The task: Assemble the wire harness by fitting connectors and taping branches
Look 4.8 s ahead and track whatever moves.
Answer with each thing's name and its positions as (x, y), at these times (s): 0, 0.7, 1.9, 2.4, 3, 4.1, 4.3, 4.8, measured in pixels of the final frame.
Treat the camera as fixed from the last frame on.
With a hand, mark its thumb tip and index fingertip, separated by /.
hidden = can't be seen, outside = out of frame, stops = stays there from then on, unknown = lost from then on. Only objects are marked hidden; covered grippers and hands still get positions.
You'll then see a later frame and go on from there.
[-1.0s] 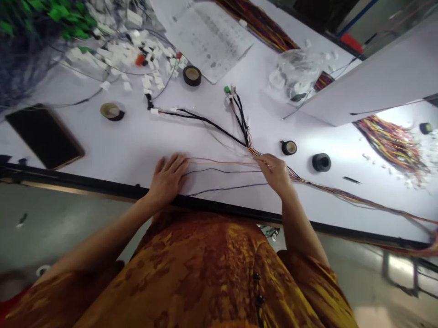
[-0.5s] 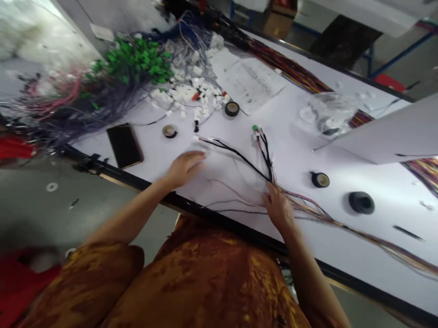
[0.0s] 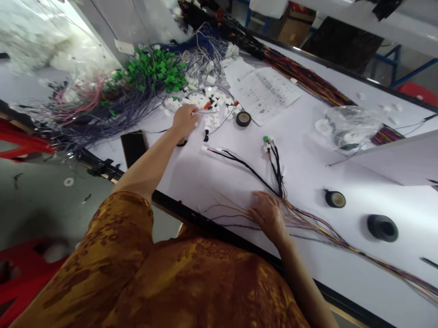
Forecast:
small white plastic connector: hidden hidden (217, 105) (197, 205) (202, 216) (209, 227) (209, 230) (212, 240)
multicolored wire harness with black taped branches: (284, 200) (286, 200) (285, 205) (280, 210) (274, 217) (276, 218) stops
left hand: (198, 116)/(199, 113) (236, 116)/(238, 112) (210, 106)/(210, 93) (194, 206)/(196, 199) (201, 217)/(204, 213) (209, 231)/(211, 223) (210, 234)/(212, 226) (213, 244)/(213, 237)
right hand: (250, 209)/(250, 211) (254, 200)/(251, 200) (241, 218)/(238, 217) (214, 202)/(214, 206) (214, 221)/(214, 227) (216, 231)/(220, 241) (217, 234)/(219, 242) (217, 243)/(219, 250)

